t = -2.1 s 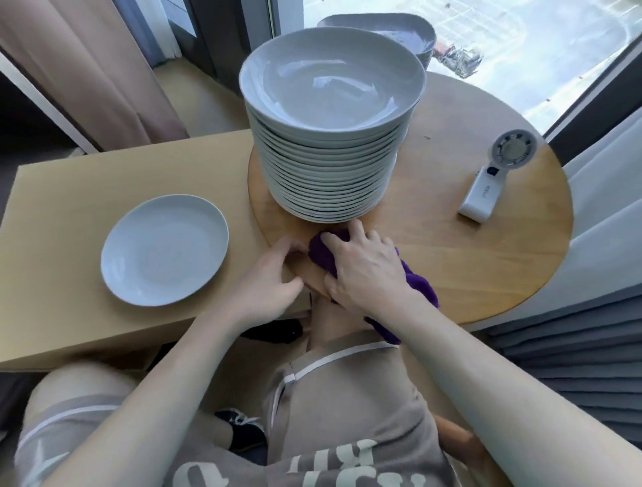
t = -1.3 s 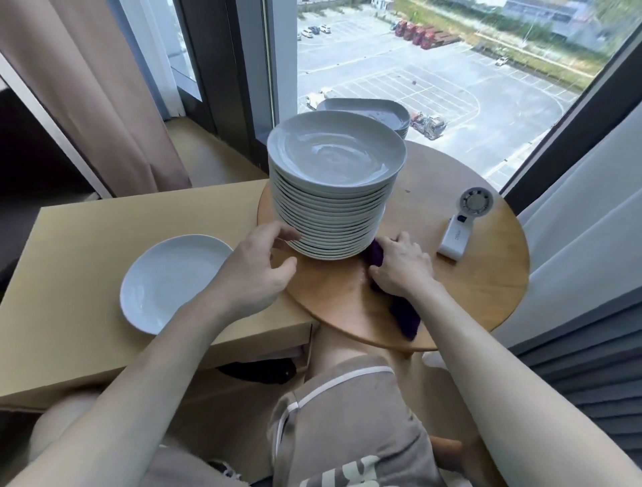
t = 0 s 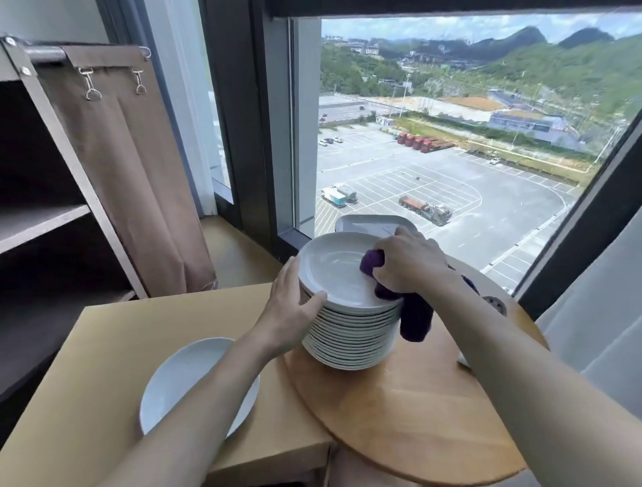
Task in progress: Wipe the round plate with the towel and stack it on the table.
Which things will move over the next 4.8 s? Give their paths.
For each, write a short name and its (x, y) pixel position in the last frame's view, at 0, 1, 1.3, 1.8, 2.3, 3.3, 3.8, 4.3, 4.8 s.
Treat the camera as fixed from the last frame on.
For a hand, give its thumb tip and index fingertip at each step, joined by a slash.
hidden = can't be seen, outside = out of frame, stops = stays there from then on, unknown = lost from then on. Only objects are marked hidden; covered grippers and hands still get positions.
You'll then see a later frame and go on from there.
purple towel: (406, 293) (356, 294) (418, 301) (405, 248) (350, 284) (414, 246) (381, 263) (409, 308) (401, 251)
left hand: (325, 289)/(307, 251) (322, 286)/(296, 253) (324, 288)/(307, 255) (322, 288)/(305, 256) (316, 273)/(308, 251) (317, 286)/(303, 251) (314, 268)/(308, 246) (315, 283)/(304, 253) (316, 286)/(297, 255)
right hand: (377, 266)/(373, 261) (340, 283)/(337, 284) (384, 269)/(392, 271) (341, 240)/(353, 232) (316, 264)/(305, 263) (350, 244)/(362, 231) (312, 256)/(314, 247) (351, 272)/(367, 273) (339, 243)/(349, 232)

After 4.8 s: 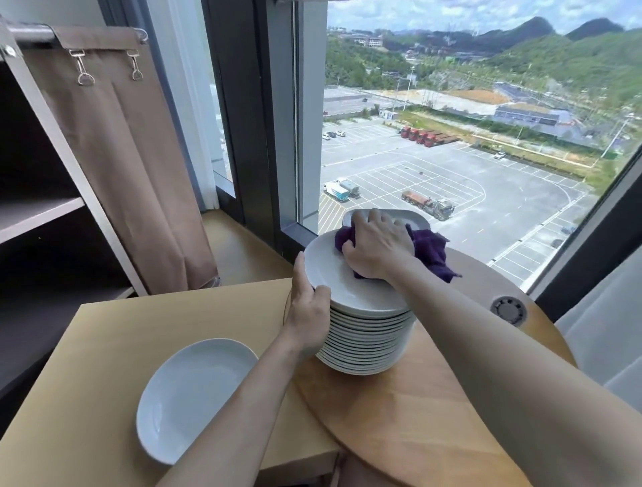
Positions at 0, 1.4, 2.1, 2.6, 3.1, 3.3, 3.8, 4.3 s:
purple towel: (416, 249) (426, 244) (410, 277) (402, 280) (421, 327) (424, 342) (399, 353) (276, 400)
round white plate: (359, 271) (359, 271) (359, 271) (359, 271) (368, 269) (369, 267) (335, 273) (201, 330)
left hand: (325, 287)/(304, 252) (319, 285)/(310, 254) (320, 281)/(305, 250) (350, 309)/(353, 303) (339, 300)/(347, 301) (342, 303)/(343, 298) (304, 316)/(306, 305) (164, 382)/(164, 378)
right hand: (349, 240)/(359, 228) (354, 243)/(364, 233) (329, 286)/(334, 261) (388, 268)/(401, 237) (409, 311)/(429, 280) (407, 327)/(428, 295) (381, 348)/(402, 307) (255, 404)/(272, 348)

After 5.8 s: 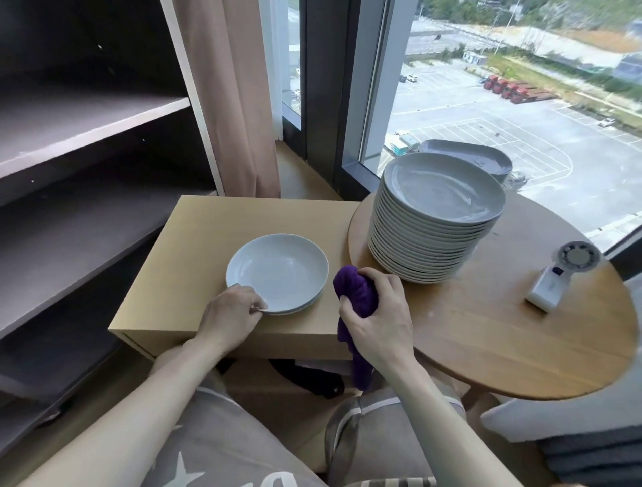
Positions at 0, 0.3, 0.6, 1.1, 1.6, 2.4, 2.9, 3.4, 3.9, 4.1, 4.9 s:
purple towel: (356, 306) (389, 293) (448, 266) (486, 193) (481, 212) (440, 207) (499, 229) (498, 184) (433, 205) (443, 215) (491, 176)
left hand: (257, 309)/(262, 309) (290, 319)/(275, 297) (367, 250)/(358, 234) (420, 191)/(409, 164) (413, 196)/(394, 156) (424, 180)/(385, 159) (409, 191)/(393, 160) (406, 192)/(394, 168) (418, 174)/(388, 159) (422, 173)/(397, 164) (406, 188)/(392, 163)
right hand: (342, 299)/(358, 270) (376, 280)/(390, 255) (438, 233)/(451, 211) (471, 154)/(485, 133) (443, 194)/(457, 172) (419, 201)/(402, 176) (472, 205)/(462, 195) (433, 166)/(438, 153) (408, 176)/(400, 173) (416, 189)/(408, 190) (433, 163)/(445, 163)

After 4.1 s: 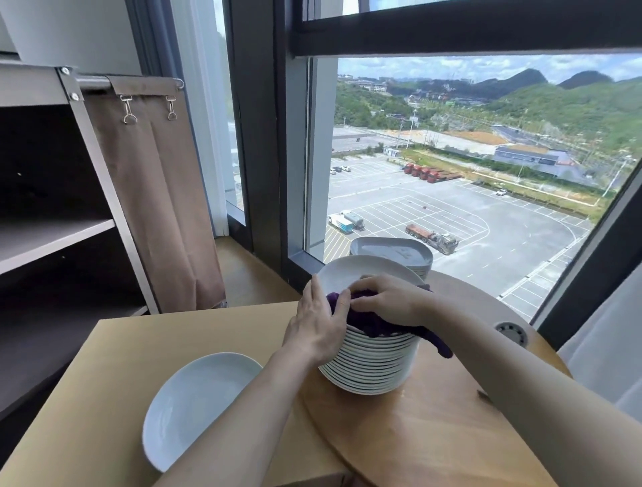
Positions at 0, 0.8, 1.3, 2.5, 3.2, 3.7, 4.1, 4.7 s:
purple towel: (376, 321) (413, 275) (369, 314) (374, 304) (416, 299) (410, 280) (372, 313) (392, 326)
left hand: (347, 286)/(326, 273) (337, 297)/(322, 271) (350, 285)/(324, 268) (350, 287)/(321, 268) (335, 306)/(323, 273) (342, 294)/(319, 272) (348, 288)/(321, 269) (334, 304)/(320, 270)
right hand: (346, 299)/(339, 298) (360, 267)/(371, 265) (341, 289)/(335, 293) (335, 277)/(331, 283) (385, 270)/(396, 272) (349, 276)/(355, 262) (334, 295)/(332, 290) (358, 318)/(365, 307)

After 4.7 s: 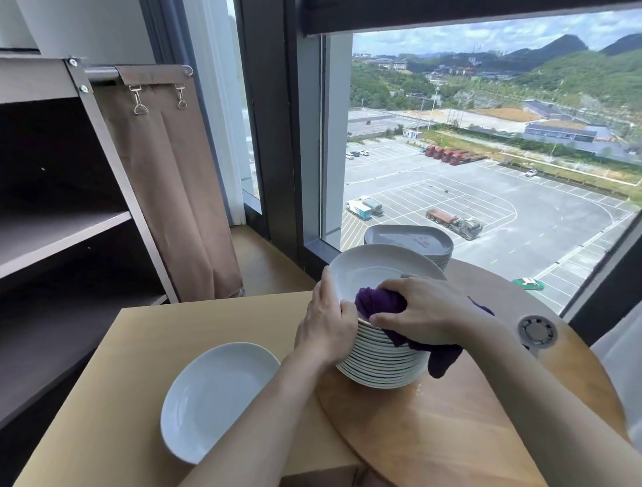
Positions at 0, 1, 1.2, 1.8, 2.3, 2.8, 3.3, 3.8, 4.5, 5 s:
purple towel: (406, 321) (412, 325) (409, 327) (408, 323) (406, 319) (346, 325) (282, 414) (289, 425) (355, 389) (448, 325)
round white plate: (386, 284) (384, 285) (386, 284) (385, 280) (380, 276) (288, 291) (216, 396) (220, 405) stops
left hand: (345, 297)/(331, 262) (338, 289)/(332, 280) (356, 286)/(334, 279) (344, 287)/(330, 261) (339, 275)/(330, 249) (230, 303)/(233, 270) (157, 425)/(156, 389) (160, 447)/(164, 412) (227, 387)/(205, 362) (366, 292)/(354, 256)
right hand: (370, 313)/(378, 300) (372, 318)/(397, 285) (379, 318)/(395, 284) (384, 311)/(397, 280) (380, 305)/(393, 276) (325, 322)/(338, 279) (262, 420)/(271, 374) (270, 432)/(276, 391) (316, 357)/(317, 339) (419, 289)/(435, 268)

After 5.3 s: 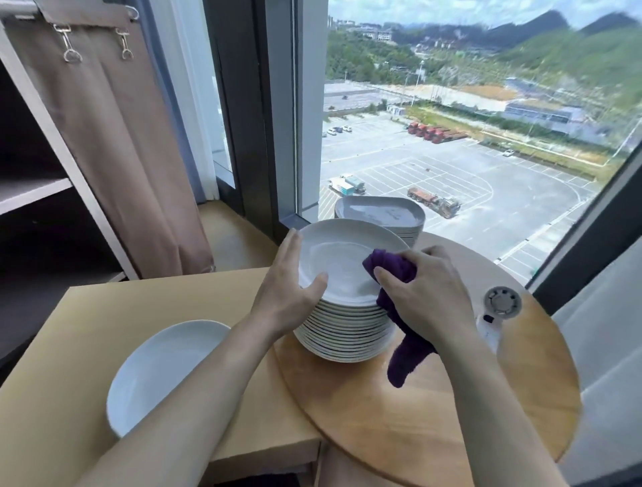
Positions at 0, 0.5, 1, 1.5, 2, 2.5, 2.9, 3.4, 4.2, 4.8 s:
purple towel: (401, 306) (432, 257) (379, 254) (353, 296) (409, 251) (378, 254) (353, 291) (418, 258) (366, 273) (433, 266)
left hand: (326, 272)/(302, 227) (327, 273)/(293, 230) (319, 254)/(290, 227) (302, 261)/(290, 234) (300, 265)/(295, 234) (306, 256)/(301, 232) (307, 255)/(299, 234) (298, 265)/(290, 235) (304, 250)/(294, 234) (300, 265)/(299, 235)
right hand: (379, 266)/(386, 263) (358, 238)/(378, 231) (316, 229)/(315, 237) (324, 256)/(346, 279) (358, 227)/(370, 231) (326, 229)/(335, 236) (319, 258)/(338, 278) (360, 232)/(372, 235) (305, 241)/(305, 250) (361, 248)/(371, 248)

